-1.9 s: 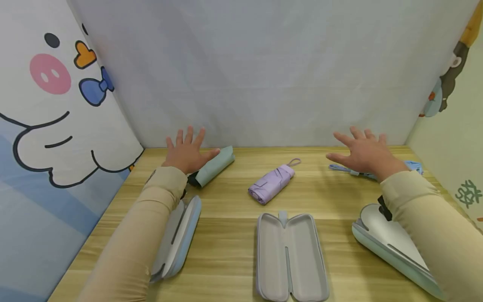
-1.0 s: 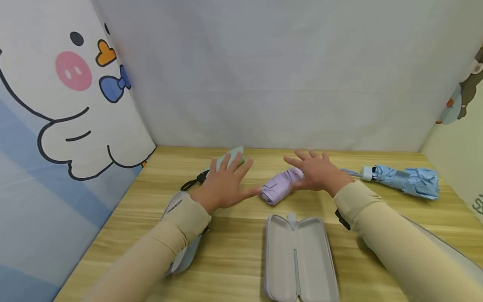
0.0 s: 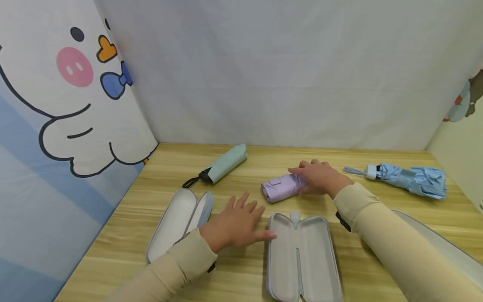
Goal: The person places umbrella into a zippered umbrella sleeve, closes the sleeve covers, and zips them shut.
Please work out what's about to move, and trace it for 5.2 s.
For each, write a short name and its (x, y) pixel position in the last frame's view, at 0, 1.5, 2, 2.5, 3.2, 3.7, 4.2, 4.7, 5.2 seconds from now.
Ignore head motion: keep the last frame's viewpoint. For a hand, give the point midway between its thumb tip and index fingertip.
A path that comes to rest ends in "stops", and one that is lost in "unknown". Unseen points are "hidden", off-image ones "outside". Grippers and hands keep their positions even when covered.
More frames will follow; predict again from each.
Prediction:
purple folded umbrella: (285, 187) (305, 185) (314, 175) (312, 179) (306, 210) (306, 211) hidden hidden hidden
purple zippered umbrella case: (303, 258) (300, 252) (303, 249) (305, 230) (301, 229) (305, 229) (310, 226) (309, 226) (302, 224)
left hand: (266, 215) (270, 209) (271, 209) (272, 201) (275, 210) (276, 207) (283, 198) (287, 195) (288, 220)
right hand: (287, 181) (309, 182) (317, 178) (310, 186) (311, 215) (315, 222) (312, 207) (311, 219) (313, 216)

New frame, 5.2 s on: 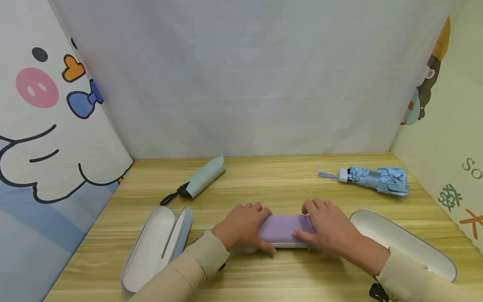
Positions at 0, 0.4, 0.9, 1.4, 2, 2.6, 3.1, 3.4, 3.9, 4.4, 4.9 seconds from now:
purple zippered umbrella case: (282, 231) (273, 231) (271, 231) (270, 231) (270, 231) (269, 234) (271, 247) (272, 245) (271, 236) (271, 236) (270, 251)
left hand: (268, 228) (262, 231) (260, 235) (259, 235) (259, 237) (256, 236) (256, 235) (258, 225) (257, 210) (267, 218) (264, 232)
right hand: (292, 222) (294, 237) (294, 229) (293, 225) (294, 222) (300, 226) (292, 235) (289, 240) (286, 245) (289, 241) (296, 226)

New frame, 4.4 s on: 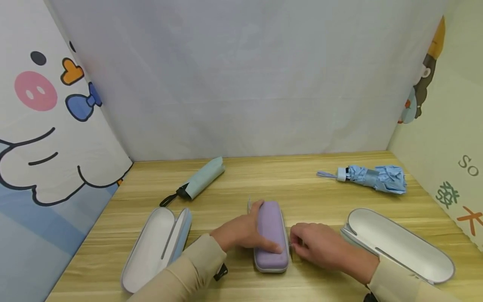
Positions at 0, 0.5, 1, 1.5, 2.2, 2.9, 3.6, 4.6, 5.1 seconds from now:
purple zippered umbrella case: (270, 236) (269, 251) (273, 258) (278, 267) (279, 268) (274, 237) (276, 218) (280, 197) (280, 197)
mint green zippered umbrella case: (396, 250) (396, 250) (396, 250) (396, 250) (396, 250) (396, 250) (396, 250) (394, 253) (363, 267)
left hand: (266, 218) (263, 232) (264, 245) (267, 253) (277, 263) (271, 219) (256, 219) (253, 221) (242, 206)
right hand: (288, 240) (295, 225) (295, 222) (289, 232) (291, 233) (275, 237) (272, 227) (350, 210) unknown

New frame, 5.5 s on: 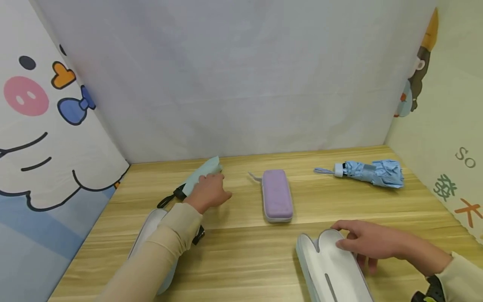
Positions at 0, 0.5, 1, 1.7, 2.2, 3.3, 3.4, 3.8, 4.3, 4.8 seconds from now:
mint green folded umbrella: (200, 176) (201, 175) (202, 176) (202, 177) (216, 173) (292, 236) (297, 242) (296, 248) (299, 260) (302, 263)
mint green zippered umbrella case: (334, 277) (327, 278) (328, 277) (320, 276) (308, 271) (297, 273) (295, 273) (292, 271) (288, 268) (287, 267)
left hand: (224, 183) (203, 172) (201, 176) (197, 171) (214, 168) (288, 223) (292, 228) (294, 234) (297, 245) (298, 260)
right hand: (326, 232) (320, 236) (321, 236) (312, 235) (304, 230) (301, 222) stops

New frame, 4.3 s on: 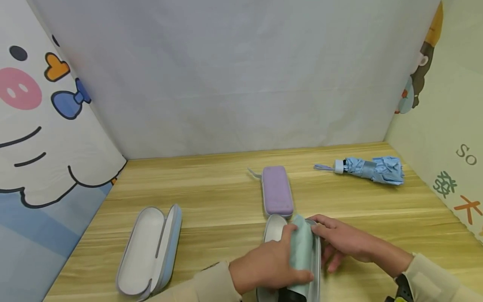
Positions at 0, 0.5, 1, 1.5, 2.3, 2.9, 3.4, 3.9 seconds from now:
left hand: (298, 242) (299, 257) (302, 259) (283, 238) (266, 244) stops

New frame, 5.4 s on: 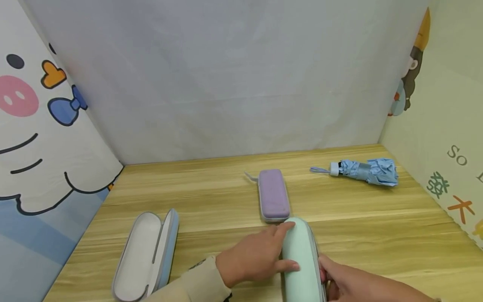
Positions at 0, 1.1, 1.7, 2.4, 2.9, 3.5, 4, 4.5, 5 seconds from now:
mint green zippered umbrella case: (303, 266) (306, 266) (305, 249) (291, 225) (274, 199) (268, 199) (264, 203) (268, 212) (284, 239)
left hand: (290, 239) (291, 231) (284, 213) (286, 205) (269, 189) (262, 187) (256, 189) (261, 195) (284, 220)
right hand: (308, 277) (303, 245) (303, 226) (296, 215) (290, 232) (291, 238) (298, 239) (302, 233) (301, 223)

